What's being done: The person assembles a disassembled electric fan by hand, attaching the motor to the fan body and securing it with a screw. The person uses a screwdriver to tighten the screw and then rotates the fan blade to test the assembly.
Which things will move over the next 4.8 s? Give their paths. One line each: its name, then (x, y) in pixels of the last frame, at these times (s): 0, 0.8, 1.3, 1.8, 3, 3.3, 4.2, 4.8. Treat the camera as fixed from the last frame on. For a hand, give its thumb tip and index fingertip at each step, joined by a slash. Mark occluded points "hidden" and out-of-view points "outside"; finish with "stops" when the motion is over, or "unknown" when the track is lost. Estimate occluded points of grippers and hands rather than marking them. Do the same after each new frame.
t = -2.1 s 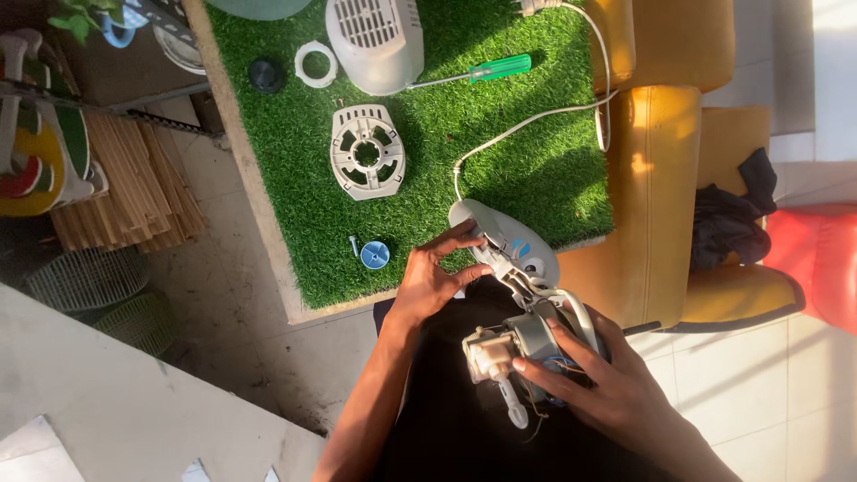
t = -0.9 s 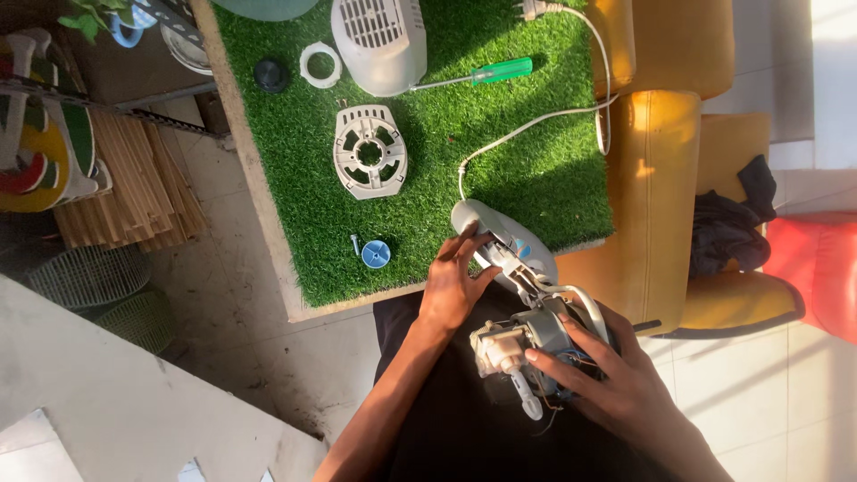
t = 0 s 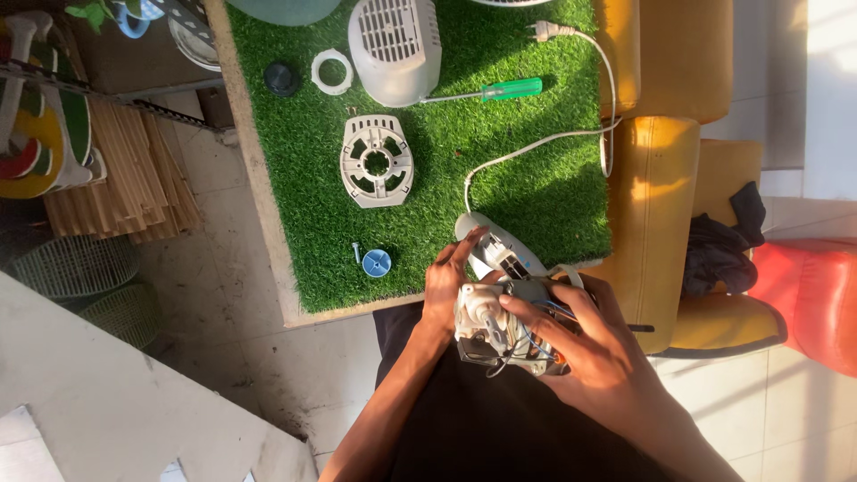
metal fan motor: (516, 325) (549, 263) (639, 174) (683, 179) (722, 204) (706, 200) (715, 230) (723, 209)
white plastic fan body: (498, 249) (501, 284) (518, 266) (532, 318) (545, 346) (543, 341) (546, 348) (550, 344)
left hand: (501, 274)/(483, 224) (501, 259)/(495, 215) (529, 221)/(524, 180) (561, 280)/(537, 220) (573, 305)/(564, 253) (571, 303)/(559, 253) (580, 306)/(571, 249) (580, 301)/(571, 251)
right hand: (528, 369)/(506, 301) (560, 318)/(559, 230) (651, 227)/(652, 141) (714, 221)/(689, 135) (756, 256)/(728, 136) (733, 252)/(708, 134) (746, 287)/(741, 171) (750, 266)/(725, 141)

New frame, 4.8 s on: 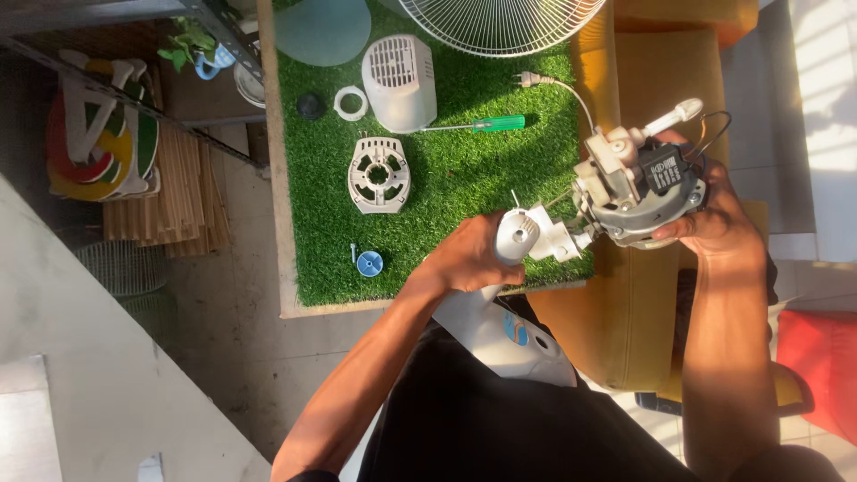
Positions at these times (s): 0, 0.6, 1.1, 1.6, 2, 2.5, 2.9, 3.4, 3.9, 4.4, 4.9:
metal fan motor: (639, 191) (606, 173) (580, 184) (558, 213) (555, 221) (549, 205) (533, 190) (514, 137) (494, 138) (546, 173) (639, 174)
white plastic fan body: (495, 321) (463, 263) (459, 264) (423, 271) (411, 259) (421, 276) (416, 277) (434, 293) (443, 295) (477, 254) (491, 243)
left hand: (522, 278)/(518, 237) (490, 228)/(498, 185) (492, 227)/(497, 188) (467, 245)/(471, 200) (489, 265)/(465, 208) (466, 246)/(455, 202) (458, 242)/(454, 208) (478, 242)/(482, 214) (486, 235)/(482, 207) (489, 199)/(468, 170) (494, 217)/(470, 186)
right hand: (662, 237)/(639, 138) (611, 219)/(621, 144) (585, 211)/(588, 158) (550, 249)/(551, 204) (546, 252)/(544, 213) (547, 230)/(553, 185) (533, 207)/(537, 173) (514, 147)/(528, 115) (493, 166)/(505, 102) (538, 231)/(563, 132) (643, 225)/(696, 122)

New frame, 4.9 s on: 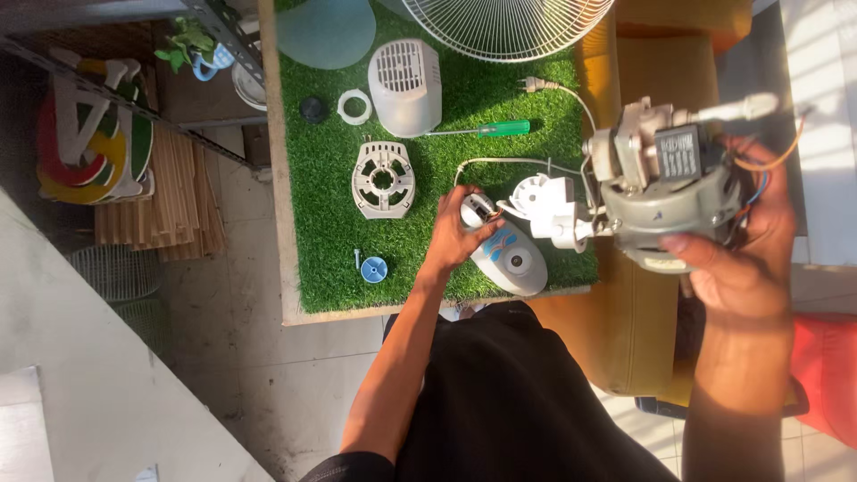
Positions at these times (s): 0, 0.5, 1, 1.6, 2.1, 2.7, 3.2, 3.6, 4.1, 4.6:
metal fan motor: (666, 190) (601, 235) (577, 231) (561, 222) (574, 240) (562, 258) (483, 289) (481, 281) (484, 270) (492, 280)
white plastic fan body: (501, 249) (496, 247) (489, 244) (491, 252) (491, 252) (488, 239) (503, 237) (519, 239) (529, 238) (513, 226)
left hand: (505, 224)/(480, 191) (478, 228)/(499, 201) (477, 218)/(492, 209) (481, 240)/(501, 222) (489, 232)/(490, 233) (477, 230)/(501, 221) (455, 230)/(487, 227) (479, 226)/(494, 245) (486, 223)/(487, 245) (456, 227)/(493, 213)
right hand: (671, 243)/(724, 139) (609, 286)/(624, 204) (574, 276)/(605, 197) (549, 266)/(588, 196) (565, 285)/(609, 214) (554, 303)/(579, 244) (522, 339)/(459, 306) (490, 333)/(448, 294) (493, 320)/(455, 282) (525, 332)/(474, 292)

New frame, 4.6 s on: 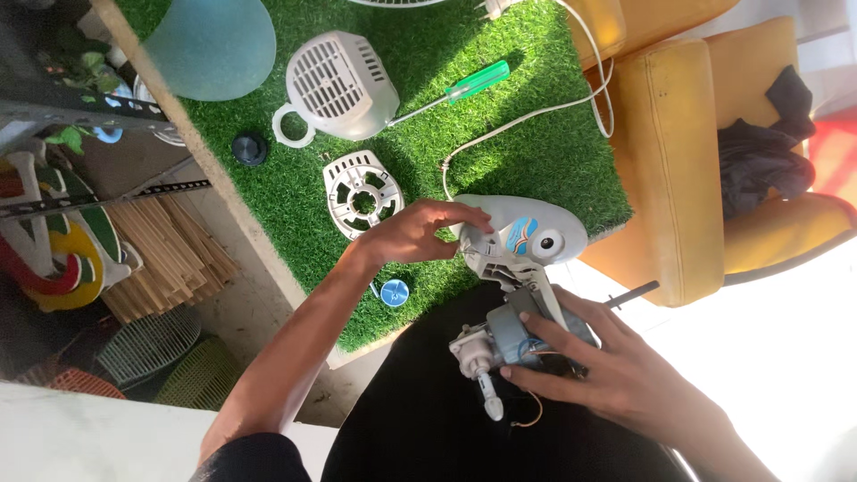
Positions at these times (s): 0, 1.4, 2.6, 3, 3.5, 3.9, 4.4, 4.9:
metal fan motor: (522, 337) (605, 175) (597, 115) (600, 117) (597, 111) (578, 117) (586, 119) (587, 116)
white plastic fan body: (517, 230) (503, 253) (514, 239) (510, 241) (497, 235) stops
small metal bolt: (355, 306) (355, 306) (355, 306) (355, 306) (355, 306) (352, 299) (383, 266) (407, 266)
left hand: (455, 253)/(493, 231) (507, 218)/(503, 163) (526, 191)/(502, 145) (525, 202)/(501, 147) (343, 252)/(343, 237) (367, 283)/(355, 275) (394, 254)/(394, 241) (417, 247)/(418, 242)
right hand: (573, 384)/(511, 373) (630, 220)/(614, 138) (631, 148)/(607, 51) (627, 151)/(605, 54) (630, 147)/(607, 57) (618, 151)/(587, 56) stops

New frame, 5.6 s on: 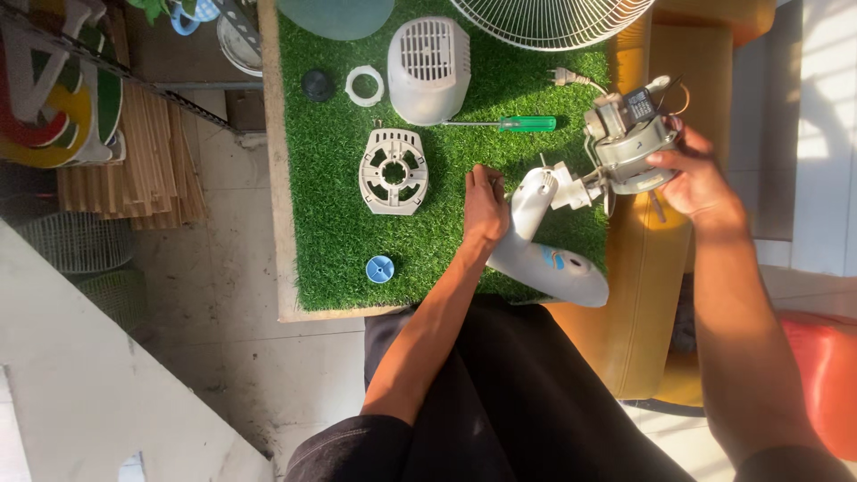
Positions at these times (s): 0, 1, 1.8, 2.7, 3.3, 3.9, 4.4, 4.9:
metal fan motor: (632, 145) (560, 156) (557, 164) stops
white plastic fan body: (533, 246) (462, 257) (455, 240) stops
small metal bolt: hidden (494, 192) (605, 291) (613, 383) (549, 398) (533, 395) (539, 396) (538, 407)
left hand: (500, 180)/(495, 175) (487, 195)/(481, 191) (581, 292)/(578, 278) (573, 367)/(572, 358) (519, 377)/(518, 369) (506, 377)/(505, 370) (514, 378)/(513, 370) (539, 414)/(553, 388)
right hand: (658, 158)/(651, 123) (586, 156)/(597, 131) (600, 296)/(599, 272) (597, 370)/(609, 357) (544, 389)/(551, 371) (540, 415)/(550, 374) (540, 394)/(545, 356) (545, 383)/(555, 361)

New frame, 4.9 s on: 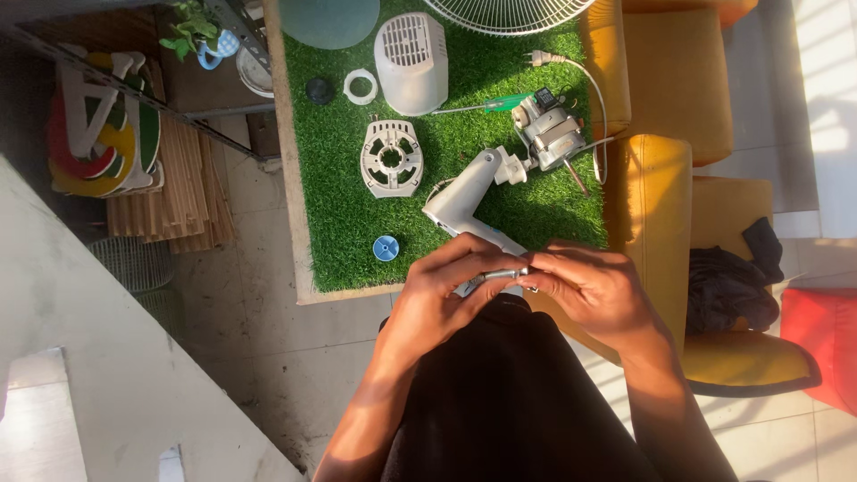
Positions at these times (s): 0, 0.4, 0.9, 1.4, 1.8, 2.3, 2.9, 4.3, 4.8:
small metal bolt: (505, 273) (518, 276) (514, 281) (504, 286) (500, 281) (500, 282) (495, 285) (439, 311) (481, 292)
left hand: (511, 288)/(519, 257) (516, 295)/(513, 261) (503, 296)/(514, 274) (502, 303)/(512, 280) (503, 301)/(504, 276) (505, 300)/(509, 278) (501, 303)/(503, 274) (435, 319)/(432, 292) (478, 291)/(470, 275)
right hand: (525, 278)/(530, 254) (529, 281)/(525, 261) (529, 297)/(522, 290) (515, 291)/(516, 299) (517, 290)/(515, 293) (516, 292)/(513, 298) (513, 295)/(506, 301) (455, 320)/(452, 325) (494, 300)/(493, 309)

